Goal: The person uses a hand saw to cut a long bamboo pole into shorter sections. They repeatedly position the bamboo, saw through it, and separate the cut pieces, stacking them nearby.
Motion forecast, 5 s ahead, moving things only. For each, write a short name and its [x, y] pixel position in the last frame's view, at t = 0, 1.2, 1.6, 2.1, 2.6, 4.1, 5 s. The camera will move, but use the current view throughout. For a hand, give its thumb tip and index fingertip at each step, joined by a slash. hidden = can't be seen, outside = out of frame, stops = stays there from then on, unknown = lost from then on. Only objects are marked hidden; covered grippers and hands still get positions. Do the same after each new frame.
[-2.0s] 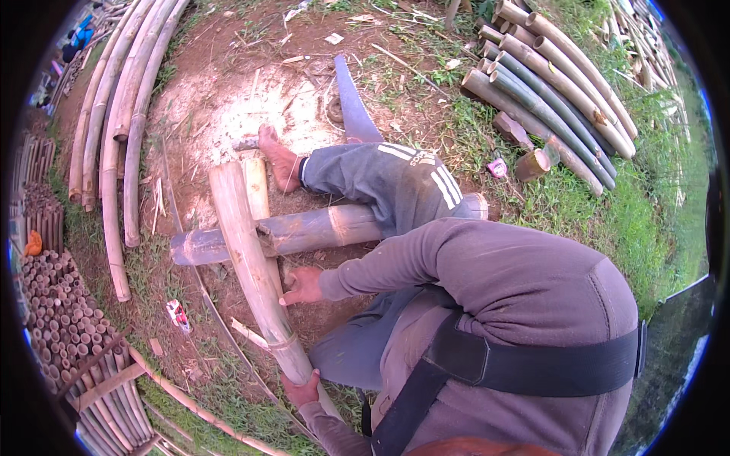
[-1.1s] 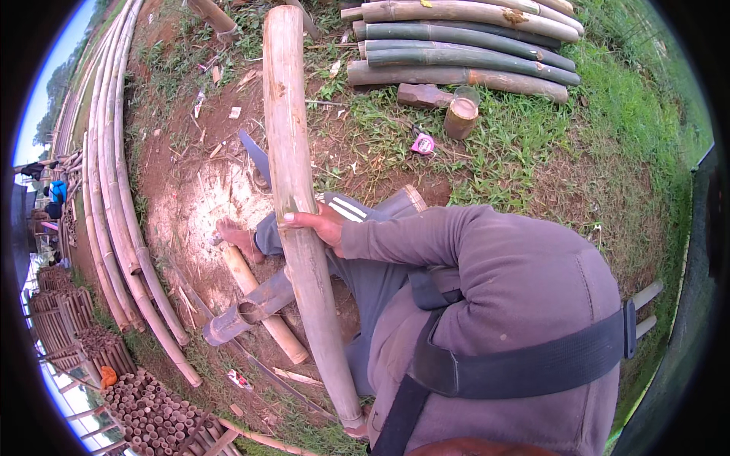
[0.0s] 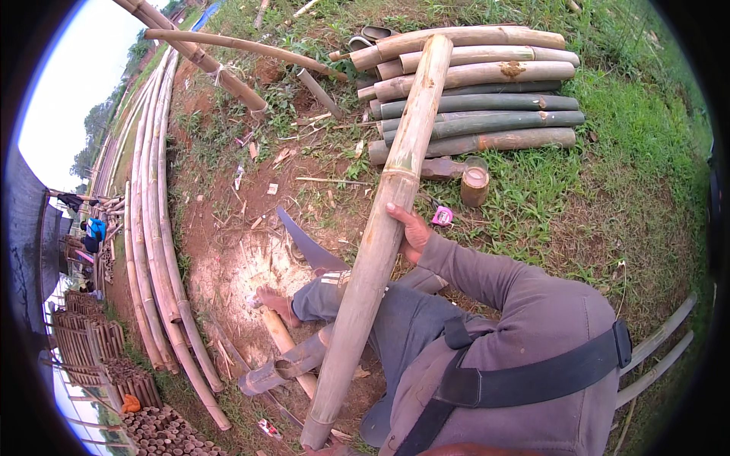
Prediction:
short pale bamboo section: [382, 234] [415, 25] stops
hand saw with orange handle: [310, 247] [310, 247] [310, 247] [310, 247] [310, 247] [314, 232] [221, 385]
left hand: [290, 396]/[299, 393] [340, 364]/[327, 359] [386, 376]/[375, 373] [387, 376]/[379, 374] [386, 383]/[378, 379] [385, 379]/[376, 376] [343, 370]/[341, 368]
right hand: [388, 205]/[380, 206] [388, 280]/[390, 269] [411, 257]/[415, 250] [461, 262]/[462, 258] [473, 267]/[473, 256] [341, 231]/[342, 224] [224, 381]/[222, 384]

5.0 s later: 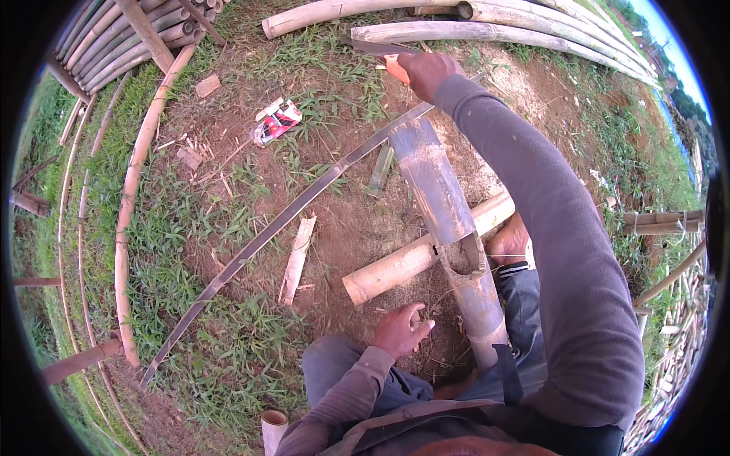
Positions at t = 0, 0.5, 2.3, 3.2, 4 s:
hand saw with orange handle: [388, 55] [476, 139] [502, 409] [542, 356] [558, 339]
long bamboo pole: [525, 38] [525, 38] [655, 156] [605, 255] [622, 229]
left hand: [433, 322]/[422, 303] [427, 319]/[417, 302] [558, 224]/[542, 147] [530, 336]/[541, 302] [518, 326]/[508, 287]
right hand: [414, 74]/[406, 67] [522, 185]/[512, 168] [513, 441]/[517, 439] [512, 385]/[522, 376] [538, 365]/[538, 358]

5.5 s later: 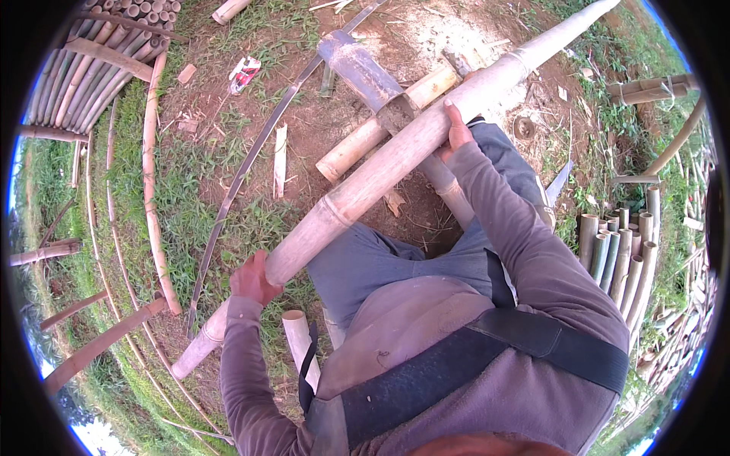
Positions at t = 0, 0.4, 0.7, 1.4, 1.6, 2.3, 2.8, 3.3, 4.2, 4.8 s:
long bamboo pole: [428, 131] [393, 123] [325, 174] stops
thin bamboo measuring strip: [251, 157] [251, 157] [251, 157] [217, 129] [186, 118] [296, 175] [249, 244] [256, 247] [260, 237] [338, 156]
left hand: [279, 287]/[264, 254] [245, 284]/[228, 260] [252, 212]/[236, 214] [212, 173]/[202, 173] [197, 163]/[186, 176] [291, 201]/[266, 202] [235, 280]/[224, 275] [216, 294]/[204, 288] [215, 298]/[200, 291] [296, 207]/[288, 195]
right hand: [446, 97]/[437, 111] [389, 206]/[390, 187] [438, 200]/[439, 183] [430, 160]/[424, 146] [426, 131]/[418, 116] [472, 79]/[461, 29] [418, 108]/[404, 71] [385, 155]/[377, 138] [348, 173]/[343, 151] [349, 165]/[352, 142]

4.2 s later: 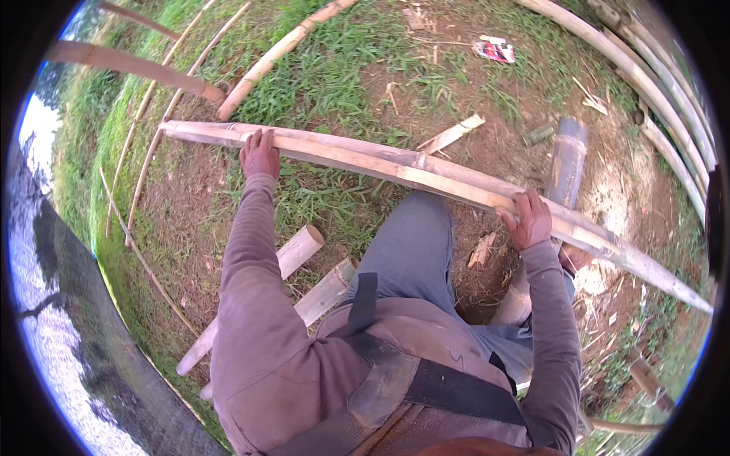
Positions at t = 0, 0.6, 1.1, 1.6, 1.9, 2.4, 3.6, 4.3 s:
hand saw with orange handle: [558, 361] [558, 361] [526, 363] [538, 386] [566, 361] [562, 342] [556, 340] [572, 337]
long bamboo pole: [479, 185] [479, 185] [563, 228] [583, 235] [589, 241] [588, 240] [590, 241] [581, 247]
thin bamboo measuring strip: [405, 174] [536, 217] [544, 225] [555, 241] [570, 251] [577, 257] [587, 263] [550, 258]
left hand: [274, 151]/[270, 131] [438, 184]/[443, 169] [483, 213]/[491, 171] [562, 220]/[574, 198] [574, 224]/[582, 206] [575, 227]/[583, 208] [576, 224]/[583, 208] [513, 226]/[533, 206]
right hand: [496, 213]/[511, 197] [506, 212]/[525, 203] [505, 354]/[507, 355] [518, 390]/[512, 394] [536, 401]/[546, 402] [538, 387]/[555, 383] [538, 389]/[554, 383] [553, 391]/[557, 379]

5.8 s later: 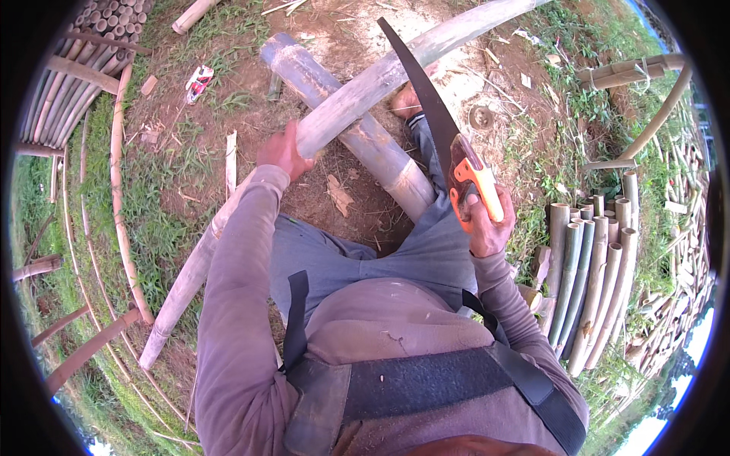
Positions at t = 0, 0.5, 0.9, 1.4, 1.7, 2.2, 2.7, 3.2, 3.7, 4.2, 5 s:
hand saw with orange handle: [443, 131] [385, 144] [352, 156] [349, 164] [347, 164] [347, 163] [329, 141] [322, 133] [325, 136] [311, 124] [382, 200]
long bamboo pole: [348, 105] [322, 124] [315, 125] [321, 122] [323, 121] [321, 121] [321, 122] [320, 126] [312, 129] stops
left hand: [310, 162]/[292, 124] [262, 207]/[244, 166] [260, 202]/[242, 167] [308, 118]/[290, 120] [313, 120]/[292, 122] [312, 121]/[291, 120] [313, 120]/[290, 120] [313, 122]/[290, 119] [257, 207]/[235, 175] stops
right hand: [472, 196]/[478, 187] [420, 201]/[427, 189] [390, 208]/[402, 182] [384, 218]/[395, 191] [384, 219]/[396, 192] [386, 222]/[397, 193] [370, 196]/[377, 169] [360, 186]/[369, 159] [367, 187]/[376, 160] [354, 170]/[361, 144] [418, 247]/[421, 221]

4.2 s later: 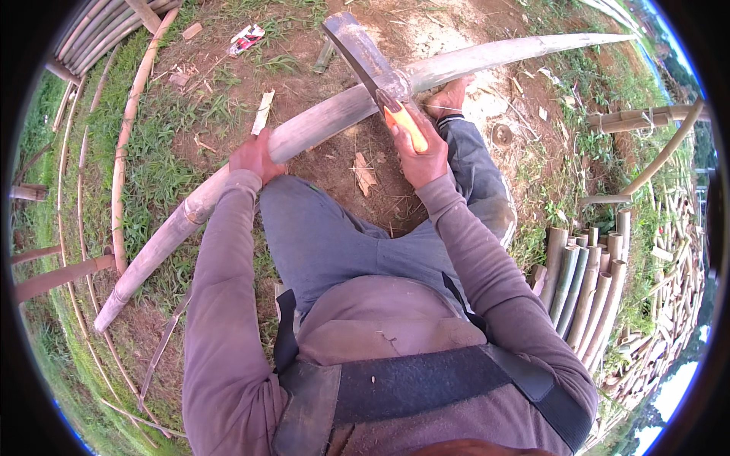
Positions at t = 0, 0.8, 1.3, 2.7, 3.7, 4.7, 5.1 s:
hand saw with orange handle: [372, 87] [422, 171] [421, 173] [376, 88] [381, 99] [383, 104] [423, 174]
long bamboo pole: [354, 106] [353, 106] [350, 105] [423, 72] [361, 105] [355, 105] [351, 106]
right hand: [402, 137]/[412, 117] [451, 219]/[455, 197] [453, 229]/[459, 205] [395, 137]/[407, 131] [411, 153]/[418, 148] [413, 156]/[420, 152] [448, 227]/[454, 221]

